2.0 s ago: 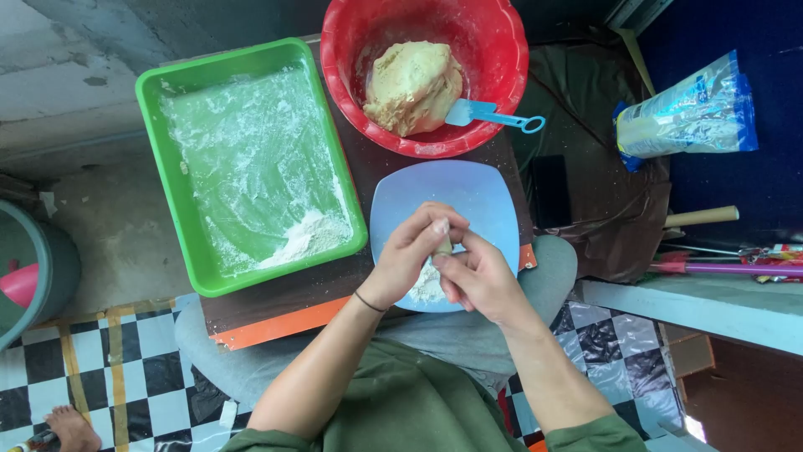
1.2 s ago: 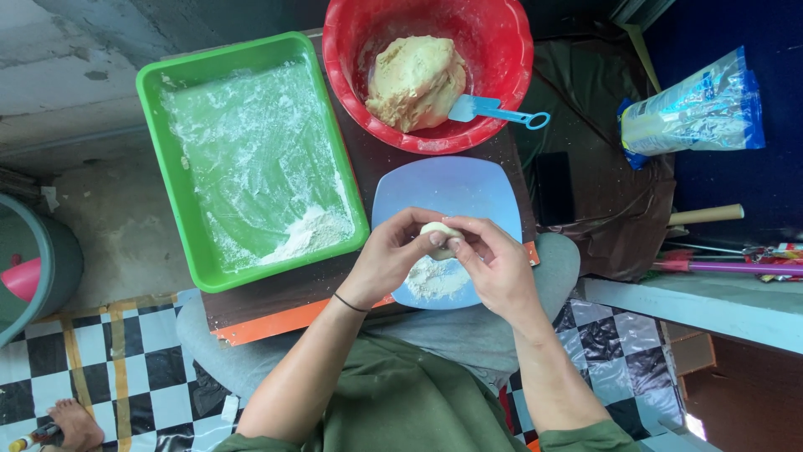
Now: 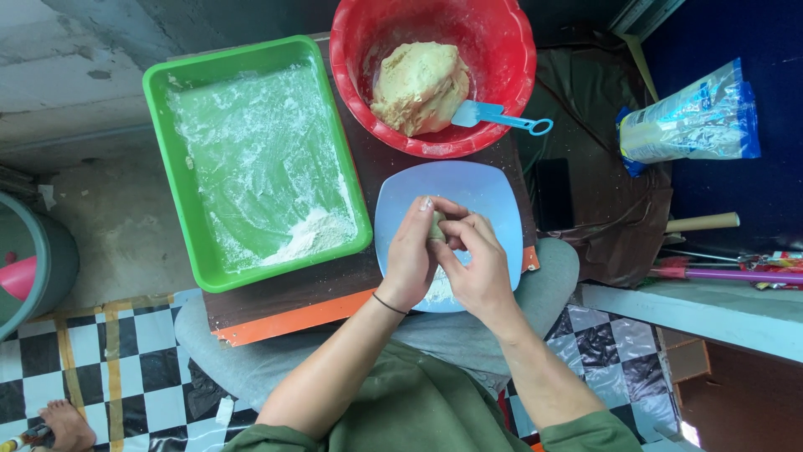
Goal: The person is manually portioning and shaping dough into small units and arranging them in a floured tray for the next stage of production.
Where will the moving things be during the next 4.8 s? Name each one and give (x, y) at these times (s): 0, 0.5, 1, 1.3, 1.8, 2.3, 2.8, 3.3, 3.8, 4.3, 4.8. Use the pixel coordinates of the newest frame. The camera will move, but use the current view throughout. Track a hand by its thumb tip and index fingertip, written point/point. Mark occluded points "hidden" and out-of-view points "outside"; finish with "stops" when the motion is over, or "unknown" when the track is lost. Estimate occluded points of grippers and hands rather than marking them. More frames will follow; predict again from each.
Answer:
left hand: (427, 205)/(454, 212) (441, 200)/(454, 217) (460, 197)/(464, 197) (446, 198)/(454, 219) (434, 198)/(455, 220) (443, 204)/(466, 210) (434, 193)/(459, 209) (445, 207)/(463, 218) (444, 213)/(459, 215) (449, 209)/(456, 214) (431, 194)/(447, 217)
right hand: (430, 239)/(435, 233) (442, 254)/(426, 236) (441, 260)/(428, 229) (436, 256)/(423, 241) (432, 239)/(426, 231) (437, 233)/(431, 229) (435, 245)/(436, 229) (441, 240)/(436, 238) (442, 257)/(424, 222) (441, 256)/(424, 222) (437, 267)/(428, 229)

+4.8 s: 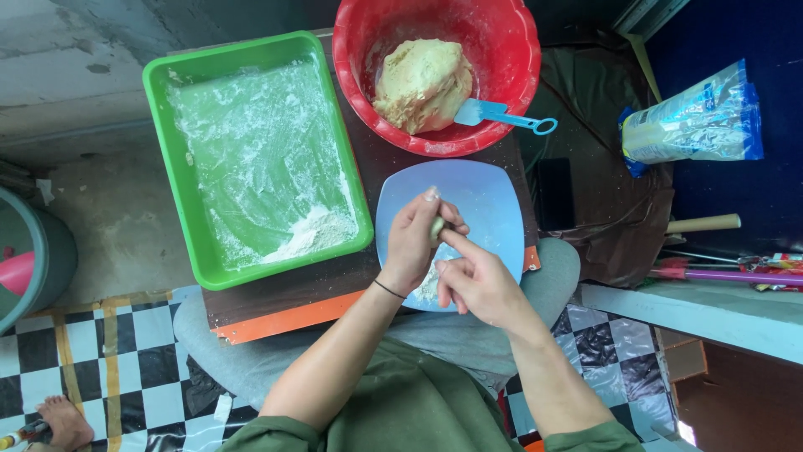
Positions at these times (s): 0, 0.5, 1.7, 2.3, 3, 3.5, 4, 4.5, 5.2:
left hand: (434, 194)/(449, 217) (431, 189)/(477, 192) (450, 228)/(444, 207) (435, 221)/(444, 204) (446, 247)/(441, 216) (436, 218)/(439, 208) (437, 225)/(438, 207) (446, 237)/(445, 210) (447, 257)/(442, 196)
right hand: (439, 267)/(430, 228) (442, 245)/(449, 221) (453, 234)/(452, 207) (451, 237)/(455, 207) (440, 242)/(446, 224) (442, 240)/(447, 223) (445, 237)/(445, 218) (441, 249)/(441, 219) (459, 236)/(460, 212)

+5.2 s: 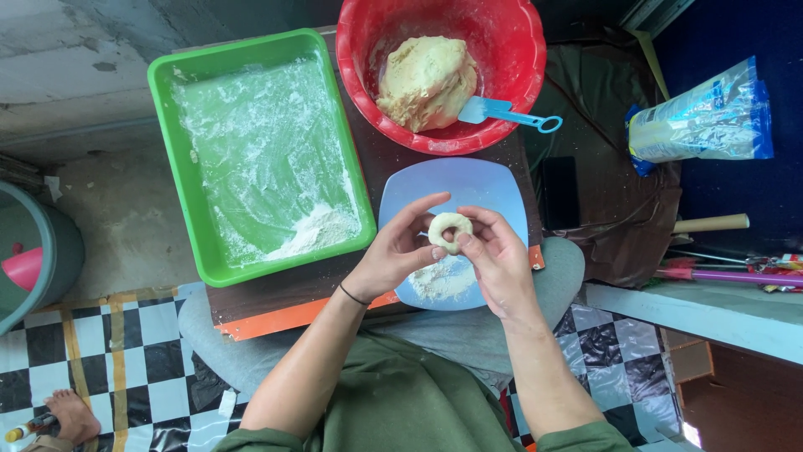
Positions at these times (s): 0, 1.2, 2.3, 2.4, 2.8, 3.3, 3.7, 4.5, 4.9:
left hand: (449, 255)/(445, 194) (438, 236)/(448, 199) (445, 221)/(446, 211) (446, 223)/(449, 215) (433, 219)/(443, 206) (437, 222)/(441, 197) (443, 237)/(452, 201) (442, 221)/(441, 214) (442, 233)/(440, 206)
right hand: (461, 234)/(462, 210) (453, 239)/(449, 216) (445, 240)/(451, 214) (450, 234)/(455, 216) (450, 234)/(452, 207) (457, 234)/(452, 211) stops

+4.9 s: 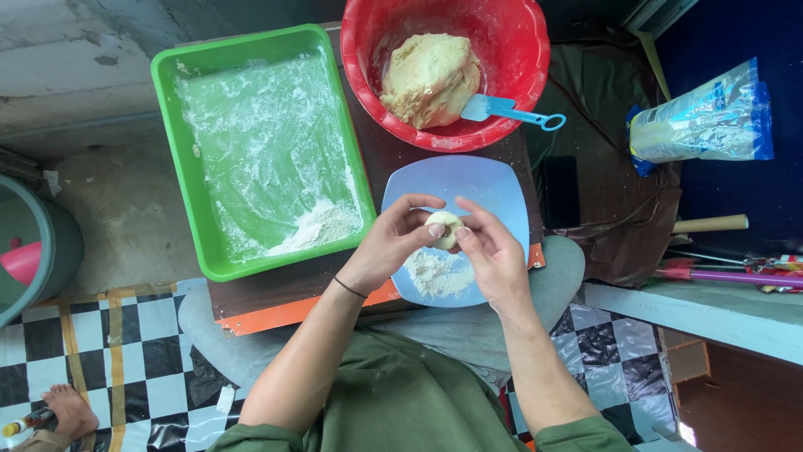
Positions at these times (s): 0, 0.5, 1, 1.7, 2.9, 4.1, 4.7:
small dough ring: (444, 229) (437, 235) (449, 228) (439, 232) (440, 235) (443, 238) (407, 234)
left hand: (446, 230)/(444, 203) (435, 220)/(441, 205) (451, 241)/(447, 201) (446, 241)/(443, 194) (430, 220)/(443, 204) (422, 210)/(440, 198) (388, 205)/(419, 190)
right hand: (461, 231)/(460, 205) (451, 234)/(448, 211) (465, 223)/(463, 206) (452, 234)/(451, 213) (469, 219)/(450, 216) (454, 240)/(452, 218) (406, 233)/(412, 209)

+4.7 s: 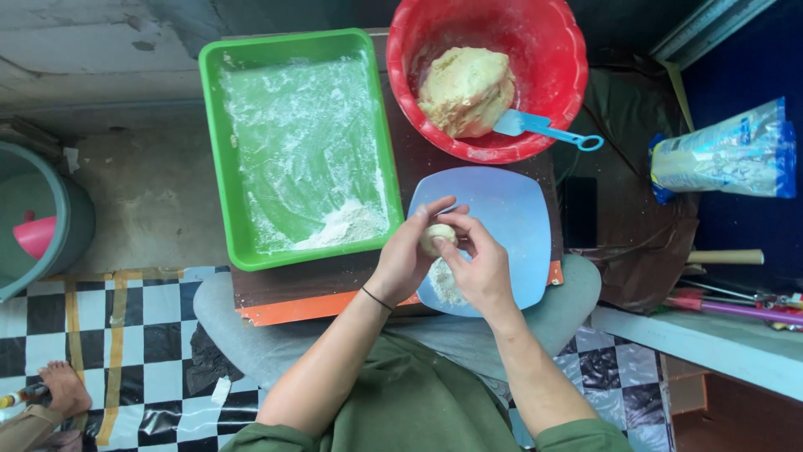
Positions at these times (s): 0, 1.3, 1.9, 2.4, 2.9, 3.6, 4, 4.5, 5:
small dough ring: (438, 239) (305, 112) (267, 90) (248, 82) (236, 84) stops
blue plastic spatula: (545, 128) (545, 128) (545, 128) (545, 128) (545, 128) (545, 128) (545, 128) (548, 116) (526, 56)
left hand: (422, 210)/(452, 198) (306, 214)/(300, 202) (310, 214)/(309, 206) (305, 215)/(303, 206) (250, 167)/(311, 142) (454, 218)/(454, 167) (501, 174)/(536, 167) (449, 98)/(448, 61) (452, 98)/(437, 96)
right hand: (436, 238)/(444, 215) (289, 112)/(278, 95) (251, 111)/(253, 90) (222, 70)/(221, 64) (280, 211)/(265, 166) (482, 181)/(454, 159) (498, 195)/(518, 158) (565, 124)/(561, 125) (522, 86)/(527, 77)

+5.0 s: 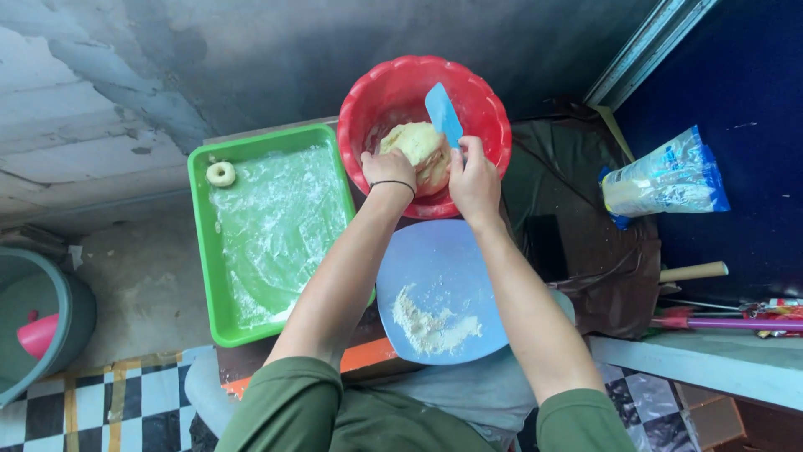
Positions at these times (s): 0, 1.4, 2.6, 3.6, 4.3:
blue plastic spatula: (452, 129) (440, 130) (452, 134) (461, 111) (482, 125)
large lump of dough: (415, 153) (412, 151) (424, 150) (432, 166) (435, 173)
left hand: (408, 165)/(396, 164) (411, 193)/(403, 192) (410, 136)/(421, 116) (440, 155)/(455, 131) (425, 177)/(429, 169)
right hand: (455, 151)/(459, 143) (451, 160)/(449, 144) (458, 169)/(460, 153) (459, 152)/(463, 131) (476, 161)/(479, 146)

